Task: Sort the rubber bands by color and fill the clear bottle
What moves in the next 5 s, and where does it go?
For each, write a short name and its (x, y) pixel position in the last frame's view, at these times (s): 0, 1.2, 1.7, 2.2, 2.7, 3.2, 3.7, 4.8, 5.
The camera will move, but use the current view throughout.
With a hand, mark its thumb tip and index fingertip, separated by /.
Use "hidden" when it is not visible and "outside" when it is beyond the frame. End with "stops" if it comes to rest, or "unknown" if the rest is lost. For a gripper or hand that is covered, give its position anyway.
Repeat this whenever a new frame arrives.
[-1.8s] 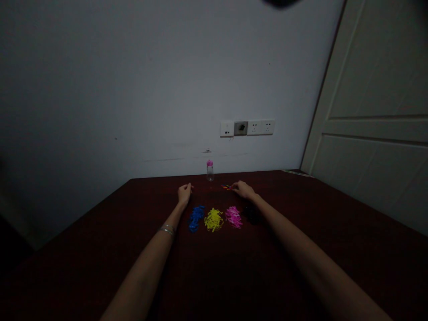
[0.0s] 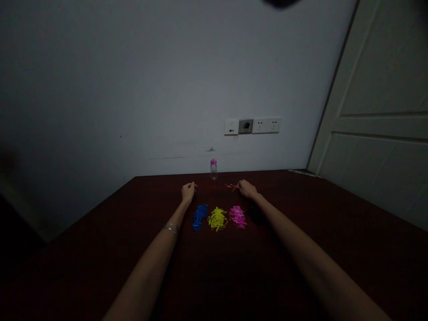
blue rubber band: (237, 187) (244, 180) (247, 180) (229, 188) (201, 204) hidden hidden hidden hidden
left hand: (194, 182)/(197, 187) (194, 182)/(197, 187) (193, 182)/(197, 187) (194, 183)/(197, 187) (194, 183)/(198, 188) (195, 183)/(198, 188) (204, 183)/(203, 184) (235, 188)/(234, 188) (232, 185)/(232, 185)
right hand: (238, 188)/(238, 188) (245, 180)/(246, 179) (249, 180)/(248, 177) (230, 191)/(231, 189) (207, 206)/(201, 204) (265, 189)/(257, 184) (275, 196)/(269, 192) stops

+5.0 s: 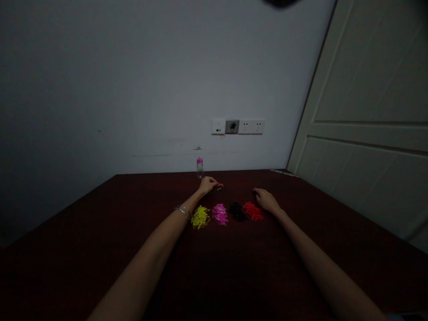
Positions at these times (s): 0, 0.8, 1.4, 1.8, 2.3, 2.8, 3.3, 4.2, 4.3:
red rubber band: (221, 185) (228, 188) (251, 202) hidden hidden hidden hidden hidden hidden
left hand: (218, 183)/(218, 184) (227, 188)/(228, 188) (248, 201)/(251, 200) (203, 180)/(202, 185) (183, 184)/(184, 189) stops
right hand: (257, 195)/(252, 190) (257, 194)/(253, 190) (257, 194)/(252, 190) (257, 194)/(252, 190) (257, 194)/(252, 190) (234, 188)/(228, 186) (223, 189)/(216, 185) (219, 185)/(217, 180) (217, 187)/(215, 182)

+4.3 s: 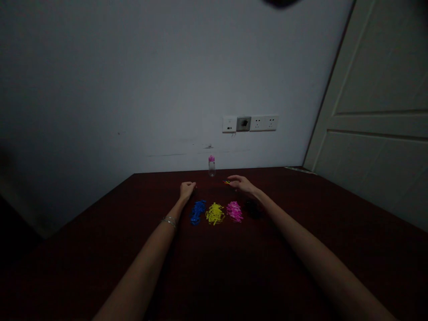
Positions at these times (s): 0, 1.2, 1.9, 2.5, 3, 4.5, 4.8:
black rubber band: hidden hidden hidden hidden (222, 182) (251, 192) hidden
left hand: (195, 183)/(196, 188) (196, 183)/(198, 186) (215, 182)/(215, 180) (220, 181)/(221, 182) (222, 180)/(222, 182) (250, 191)/(251, 190) (213, 179)/(212, 181)
right hand: (230, 185)/(227, 180) (268, 192)/(264, 188) (270, 195)/(266, 191) stops

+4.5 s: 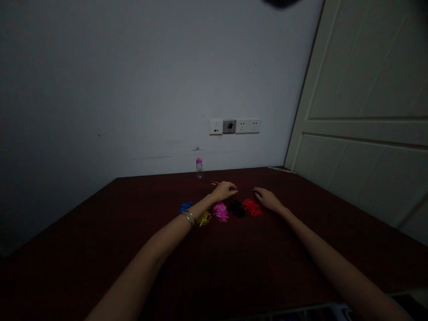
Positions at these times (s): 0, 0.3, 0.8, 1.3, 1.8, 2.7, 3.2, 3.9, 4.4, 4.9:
yellow rubber band: hidden hidden (222, 184) (222, 184) (223, 184) (229, 176) (227, 177) (203, 206) hidden hidden
left hand: (237, 192)/(237, 191) (202, 181)/(200, 184) (191, 182)/(190, 187) (189, 182)/(188, 187) (189, 181)/(187, 188) (187, 179)/(187, 186) (186, 179)/(187, 186) (186, 179)/(187, 186) (186, 181)/(187, 186) (193, 184)/(192, 188)
right hand: (256, 194)/(252, 190) (256, 194)/(253, 190) (254, 192)/(250, 190) (227, 187)/(226, 186) (222, 184)/(224, 185) (233, 177)/(232, 179) (231, 178)/(231, 180) (206, 206)/(205, 204) (248, 181)/(246, 182) (256, 186)/(255, 187)

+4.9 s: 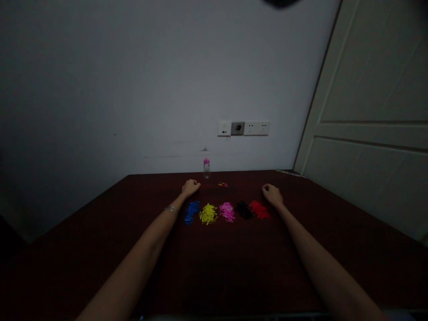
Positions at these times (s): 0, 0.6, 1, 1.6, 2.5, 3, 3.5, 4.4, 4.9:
red rubber band: hidden (221, 184) (221, 185) (242, 192) hidden hidden hidden hidden hidden
left hand: (200, 184)/(199, 188) (220, 186)/(219, 186) (221, 184)/(220, 186) (240, 193)/(241, 193) (213, 182)/(211, 186) (190, 180)/(190, 186) stops
right hand: (264, 189)/(262, 189) (263, 189)/(262, 190) (263, 189)/(261, 190) (262, 190)/(261, 191) (262, 190)/(261, 191) (261, 190)/(260, 190) (233, 186)/(234, 186) (229, 185)/(229, 185) (232, 184)/(234, 184)

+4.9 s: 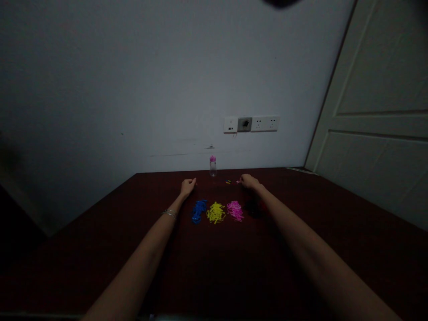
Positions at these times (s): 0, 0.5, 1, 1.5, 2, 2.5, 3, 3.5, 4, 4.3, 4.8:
pink rubber band: (238, 182) (242, 180) (237, 171) (235, 192) hidden hidden hidden hidden hidden hidden hidden
pink rubber band: hidden (240, 186) (240, 186) (240, 186) (240, 186) (240, 186) (240, 186) (240, 186) (240, 185) (238, 188) (233, 195)
left hand: (196, 179)/(197, 185) (196, 178)/(197, 185) (196, 178)/(196, 185) (196, 178)/(196, 185) (196, 179)/(196, 186) (197, 176)/(200, 180) (237, 185)/(238, 184) (239, 186)/(238, 185) (239, 185)/(238, 186) (236, 187)/(237, 188) (231, 195)/(233, 197)
right hand: (239, 182)/(240, 182) (242, 183)/(245, 180) (235, 168)/(235, 171) (237, 193)/(239, 194) (253, 191)/(250, 189) (272, 193)/(264, 190) stops

